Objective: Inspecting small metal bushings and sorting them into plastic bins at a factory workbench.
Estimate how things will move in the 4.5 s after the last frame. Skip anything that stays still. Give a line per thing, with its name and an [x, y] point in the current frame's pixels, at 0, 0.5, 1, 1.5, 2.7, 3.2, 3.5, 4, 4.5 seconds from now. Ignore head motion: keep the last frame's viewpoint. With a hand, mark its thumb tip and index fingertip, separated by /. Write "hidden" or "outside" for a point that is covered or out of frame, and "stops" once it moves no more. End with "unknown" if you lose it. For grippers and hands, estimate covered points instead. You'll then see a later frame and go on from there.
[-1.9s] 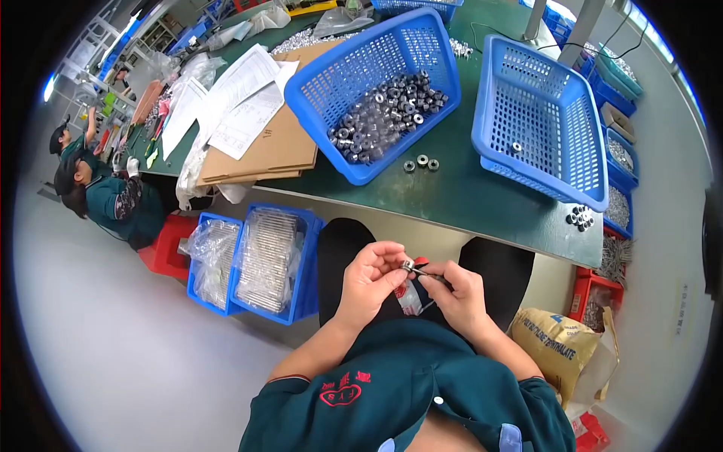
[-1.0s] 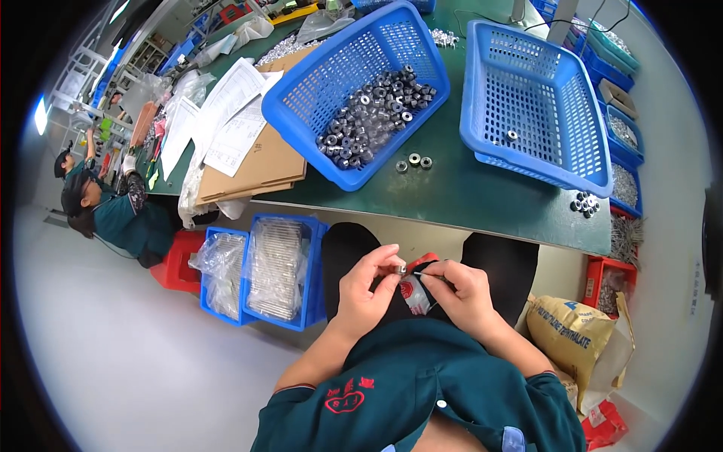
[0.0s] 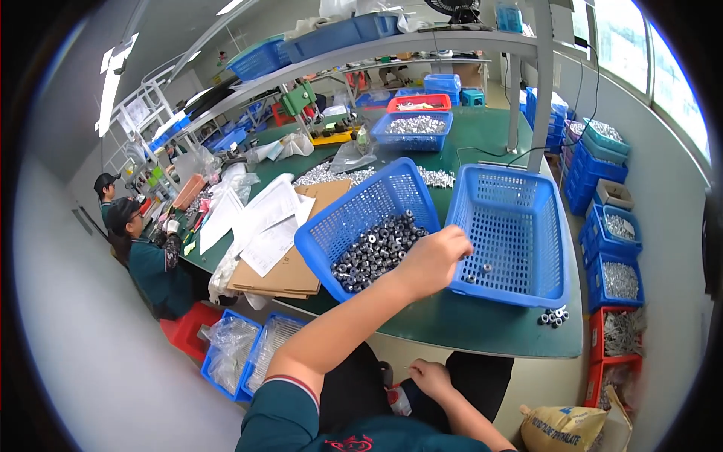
thin metal pin gauge: hidden hidden hidden hidden [383, 385] [387, 378] [385, 376] [403, 358] hidden
small metal bushing: [391, 293] [391, 293] [391, 293] [396, 298] [375, 381] [368, 371] [375, 372] [394, 332] [433, 307]
left hand: [455, 256]/[467, 254] [480, 258]/[485, 254] [376, 302]/[377, 295] [396, 305]/[397, 295] [372, 385]/[380, 369] [362, 373]/[366, 362] [368, 374]/[372, 365] [389, 337]/[392, 326] [472, 282]/[472, 281]
right hand: [410, 370]/[412, 368] [415, 364]/[419, 362] [411, 367]/[414, 364] [418, 368]/[422, 365] [387, 389]/[392, 385] [392, 381]/[396, 380] [388, 382]/[393, 379] [410, 357]/[404, 368] [403, 368]/[406, 368]

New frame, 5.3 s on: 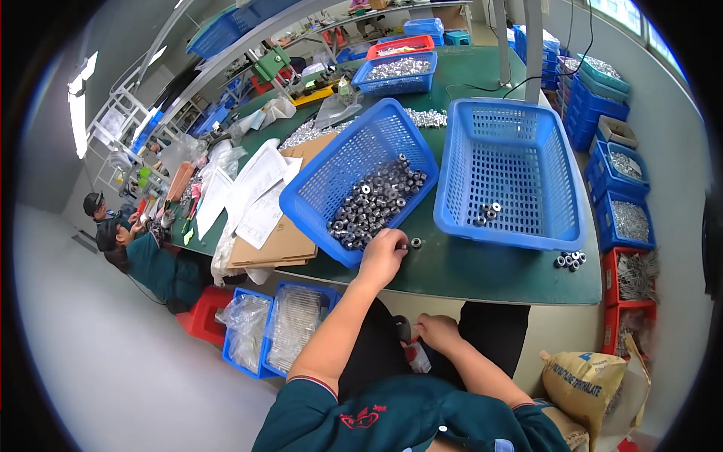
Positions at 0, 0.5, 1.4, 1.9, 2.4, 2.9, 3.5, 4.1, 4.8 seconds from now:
thin metal pin gauge: hidden [415, 329] [409, 329] [404, 332] [422, 308] hidden hidden hidden [420, 324]
small metal bushing: [402, 245] [388, 324] [387, 325] [395, 327] [411, 268] hidden hidden hidden hidden
small metal bushing: [416, 243] [416, 243] [416, 243] [416, 243] [416, 243] [416, 243] [416, 243] [396, 277] [373, 317]
left hand: [403, 251]/[404, 241] [387, 332]/[387, 316] [385, 333]/[383, 318] [390, 331]/[393, 319] [404, 276]/[405, 265] [475, 211]/[476, 211] [418, 239]/[416, 230] [429, 253]/[429, 249] [369, 320]/[372, 307]
right hand: [415, 327]/[421, 325] [421, 331]/[423, 329] [413, 332]/[414, 337] [411, 336]/[415, 336] [428, 308]/[422, 318] [422, 313]/[426, 312] [420, 317]/[424, 316] [429, 321]/[435, 319] [421, 327]/[423, 321]

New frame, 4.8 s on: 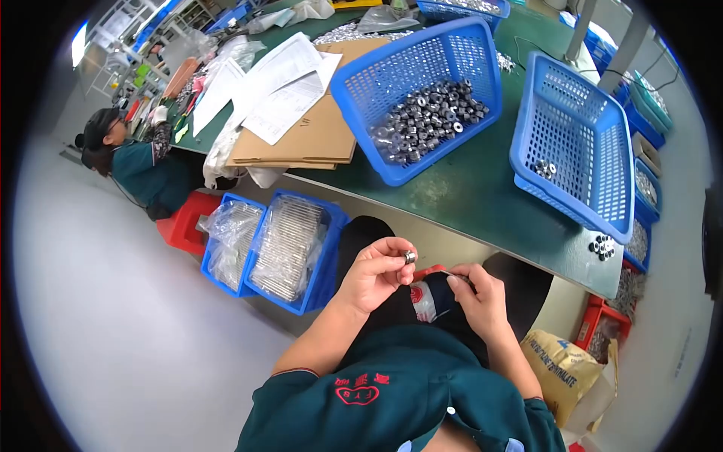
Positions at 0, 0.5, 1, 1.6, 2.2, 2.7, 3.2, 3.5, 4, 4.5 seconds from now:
thin metal pin gauge: [450, 275] [437, 287] [440, 288] [449, 286] hidden hidden hidden hidden [439, 266] hidden
small metal bushing: [410, 258] [429, 281] [437, 280] [434, 277] hidden hidden hidden hidden hidden hidden
left hand: [399, 260]/[405, 245] [422, 288]/[430, 264] [427, 287]/[446, 266] [425, 281]/[433, 253] [426, 293]/[456, 274] [464, 274]/[492, 258] [537, 173]/[539, 173] [533, 169]/[536, 169] [427, 153]/[430, 145] [422, 155]/[432, 148]
right hand: [451, 278]/[453, 272] [443, 294]/[448, 287] [449, 290]/[442, 298] [451, 295]/[458, 290] [443, 298]/[449, 298] [471, 277]/[475, 274] [440, 276]/[444, 274] [444, 265]/[447, 264] stops

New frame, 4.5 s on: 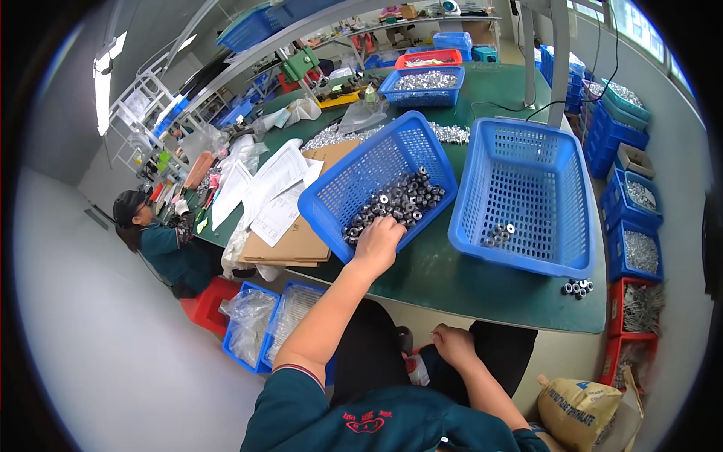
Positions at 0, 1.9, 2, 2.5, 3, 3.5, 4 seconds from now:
left hand: [395, 240]/[402, 233] [420, 246]/[419, 237] [421, 246]/[419, 237] [419, 245]/[418, 238] [427, 253]/[425, 243] [436, 266]/[437, 255] [396, 235]/[402, 228]

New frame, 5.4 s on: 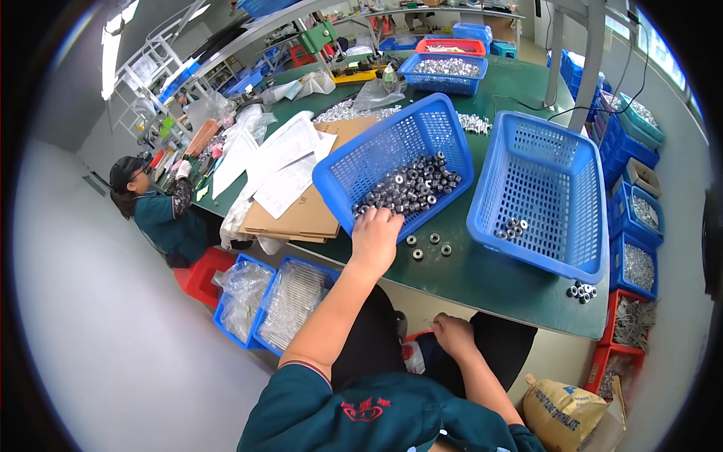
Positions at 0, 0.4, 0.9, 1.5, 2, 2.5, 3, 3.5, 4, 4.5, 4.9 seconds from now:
thin metal pin gauge: hidden hidden [428, 325] hidden hidden [427, 337] [402, 353] [411, 349] [407, 353] [412, 349] hidden
small metal bushing: [418, 254] [418, 254] [418, 254] [418, 254] [416, 264] [395, 330] [394, 348] [392, 342] [397, 349] [404, 344] hidden
left hand: [391, 228]/[400, 221] [392, 231]/[395, 229] [432, 258]/[440, 254] [411, 264]/[413, 252] [422, 272]/[418, 261] [390, 338]/[395, 323] [390, 354]/[394, 333] [391, 348]/[400, 328] [394, 351]/[409, 327] [397, 348]/[416, 325] [481, 246]/[496, 245]
right hand: [433, 324]/[437, 323] [435, 326]/[439, 325] [434, 326]/[438, 325] [435, 325]/[439, 324] [438, 331]/[443, 329] [430, 342]/[431, 336] [408, 357]/[411, 355] [417, 351]/[411, 360] [414, 357]/[418, 352] [419, 346]/[416, 357] [427, 333]/[426, 335]

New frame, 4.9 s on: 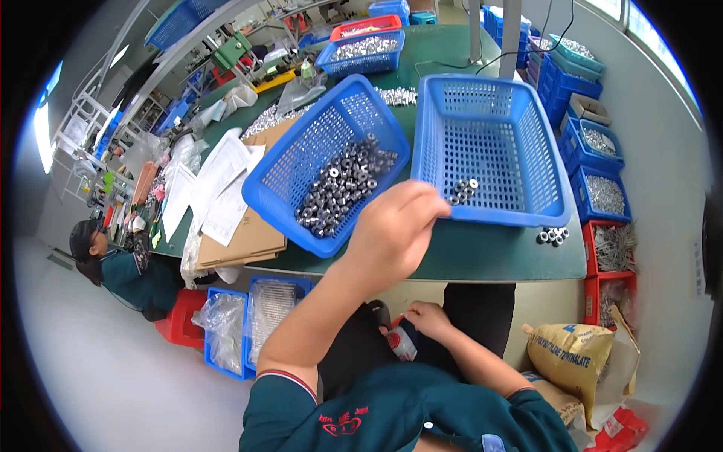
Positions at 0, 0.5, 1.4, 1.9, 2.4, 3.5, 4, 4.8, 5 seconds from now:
thin metal pin gauge: hidden hidden hidden [395, 323] [396, 329] [406, 314] hidden hidden hidden
small metal bushing: hidden hidden [387, 258] [385, 324] [385, 327] hidden hidden hidden hidden
left hand: [426, 217]/[442, 211] [448, 176]/[456, 176] [386, 266]/[384, 255] [381, 331]/[382, 314] [382, 331]/[387, 314] [380, 316]/[397, 296] [449, 190]/[449, 189] [349, 214]/[353, 208] [366, 233]/[370, 225]
right hand: [406, 314]/[406, 316] [405, 307]/[406, 306] [407, 315]/[409, 313] [398, 330]/[403, 326] [401, 331]/[402, 336] [414, 312]/[410, 323] [407, 310]/[409, 308] stops

